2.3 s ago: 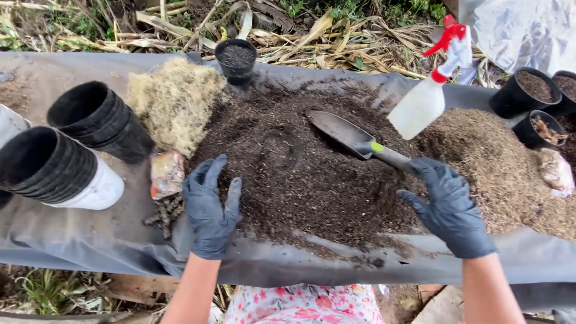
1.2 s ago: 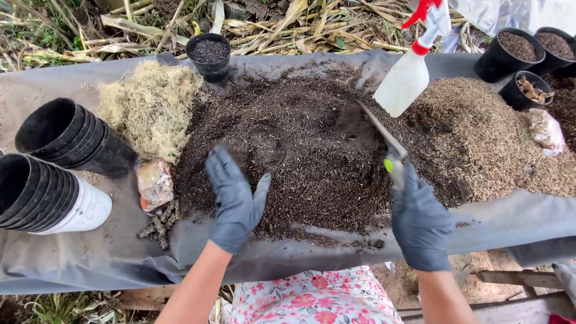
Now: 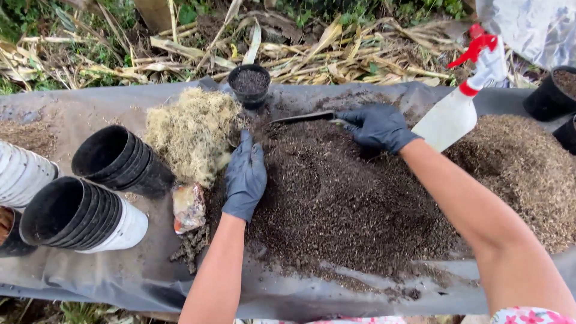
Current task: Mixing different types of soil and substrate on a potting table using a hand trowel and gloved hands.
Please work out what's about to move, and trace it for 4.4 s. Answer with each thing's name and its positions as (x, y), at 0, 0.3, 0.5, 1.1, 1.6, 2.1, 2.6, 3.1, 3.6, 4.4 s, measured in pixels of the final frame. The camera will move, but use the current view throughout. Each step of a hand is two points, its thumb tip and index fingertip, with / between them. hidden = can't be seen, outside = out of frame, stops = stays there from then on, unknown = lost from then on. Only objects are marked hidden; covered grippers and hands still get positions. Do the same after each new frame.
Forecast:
metal hand trowel with green-accented handle: (320, 116) (360, 103) (394, 105) (372, 129) (349, 151) (371, 155) (382, 164) (364, 182) (387, 222) (331, 227)
left hand: (259, 147)/(248, 129) (258, 131)/(253, 115) (283, 122)/(281, 112) (306, 125)/(309, 120) (295, 147)/(290, 127) (272, 153)/(281, 136) (264, 149)/(265, 128) (239, 140)/(255, 133) (259, 176)/(247, 150) (218, 255)/(222, 218)
right hand: (343, 127)/(333, 117) (393, 122)/(388, 99) (411, 114)/(430, 136) (402, 160)/(403, 140) (388, 181)/(380, 168) (400, 178)/(399, 158) (404, 192)/(401, 173) (406, 214)/(407, 209) (429, 230)/(426, 216) (368, 232)/(358, 220)

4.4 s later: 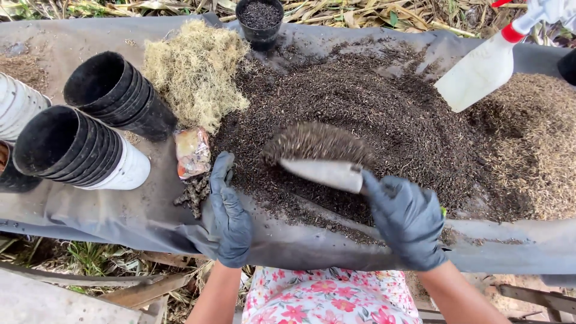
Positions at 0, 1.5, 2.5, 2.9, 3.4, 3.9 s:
metal hand trowel with green-accented handle: (340, 176) (404, 167) (403, 165) (406, 164) (400, 163) (397, 164)
clump of pale fibrous moss: (198, 72) (194, 63) (191, 63) (194, 70) stops
left hand: (224, 193)/(228, 158) (202, 104)/(211, 102) (203, 101)/(206, 95) (246, 164)/(215, 134) (290, 131)/(280, 76) (280, 81)/(280, 75)
right hand: (379, 184)/(371, 169) (418, 198)/(432, 181) (416, 201)/(427, 184) (426, 204)/(423, 185) (414, 196)/(426, 179) (414, 199)/(426, 179)

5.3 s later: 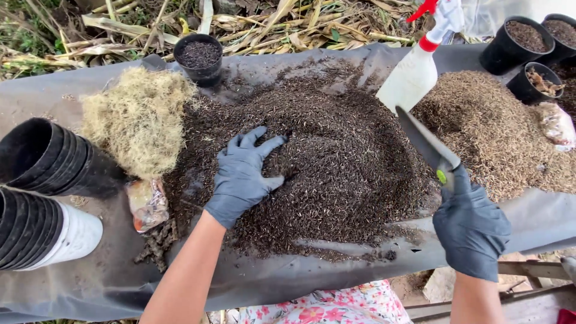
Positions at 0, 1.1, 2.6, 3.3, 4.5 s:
metal hand trowel with green-accented handle: (437, 155) (318, 74) (320, 57) (332, 98) (338, 118)
left hand: (283, 180)/(284, 139) (220, 141)/(224, 122) (219, 139)/(217, 114) (221, 138)/(225, 120) (262, 136)/(254, 104)
right hand: (446, 190)/(454, 167) (336, 85)/(337, 75) (346, 76)/(349, 59) (362, 114)/(361, 115) (369, 132)/(366, 121)

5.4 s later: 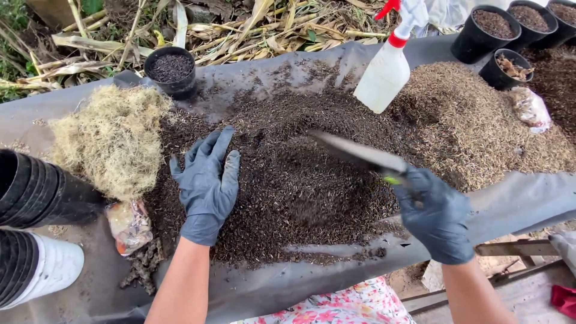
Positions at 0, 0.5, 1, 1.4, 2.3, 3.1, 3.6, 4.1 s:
metal hand trowel with green-accented handle: (373, 159) (416, 163) (393, 113) (365, 106) (304, 148) (350, 172) (332, 197) (315, 240)
pile of dark potting soil mix: (297, 176) (299, 177) (296, 173) (297, 171) (291, 175) (293, 178) (285, 176) (287, 178)
left hand: (235, 155)/(232, 128) (235, 157)/(233, 131) (233, 155)/(232, 133) (232, 156)/(235, 133) (234, 156)/(224, 125) (258, 208)/(208, 146) (217, 157)/(216, 129) (171, 152)/(198, 136)
right hand: (394, 185)/(398, 175) (419, 197)/(429, 196) (406, 140)/(419, 125) (375, 135)/(382, 120) (336, 141)/(327, 129) (384, 179)/(369, 176) (366, 201)/(356, 193) (349, 239)/(339, 223)

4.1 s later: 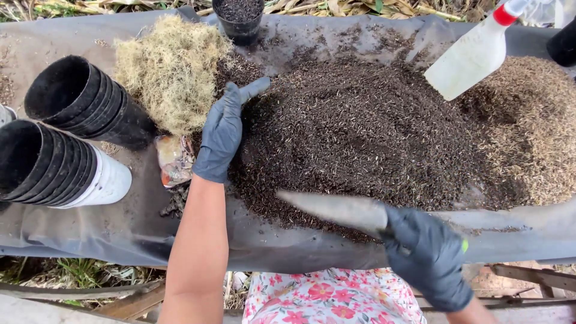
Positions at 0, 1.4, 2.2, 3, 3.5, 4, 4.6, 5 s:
metal hand trowel with green-accented handle: (356, 214) (379, 198) (371, 123) (465, 139) (435, 66) (386, 39) (367, 49) (323, 61)
left hand: (237, 90)/(264, 81) (247, 91)/(271, 84) (318, 130)/(293, 75) (274, 97)/(266, 69) (280, 102)/(271, 76) (280, 101)/(270, 76) (280, 103)/(270, 78) (276, 98)/(260, 70)
right hand: (392, 222)/(387, 203) (422, 193)/(403, 181) (402, 158)/(408, 133) (464, 164)/(470, 170) (446, 97)/(454, 99) (403, 63)/(406, 48) (384, 60)/(385, 57) (349, 70)/(342, 62)

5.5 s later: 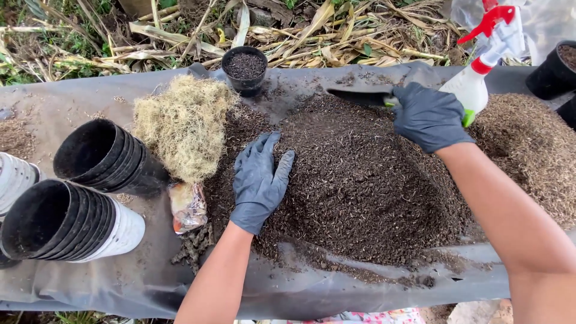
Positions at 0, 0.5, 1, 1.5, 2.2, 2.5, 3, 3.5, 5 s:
metal hand trowel with green-accented handle: (373, 98) (424, 89) (416, 112) (410, 90) (384, 114) (387, 158) (472, 158) (469, 183) (469, 183)
pile of dark potting soil mix: (351, 184) (355, 179) (351, 178) (352, 183) (357, 187) (352, 190) (364, 189) (344, 192) (348, 192)
left hand: (291, 155)/(278, 131) (290, 157)/(278, 134) (290, 156)/(280, 133) (290, 157)/(281, 133) (282, 146)/(284, 124) (320, 173)/(311, 135) (295, 171)/(284, 135) (326, 210)/(271, 139) (315, 113)/(312, 108)
right hand: (393, 113)/(388, 100) (443, 107)/(453, 105) (422, 140)/(433, 141) (426, 112)/(432, 117) (420, 131)/(419, 131) (423, 165)/(422, 146) (491, 181)/(493, 166) (374, 206)/(415, 154) (341, 175)/(325, 154)

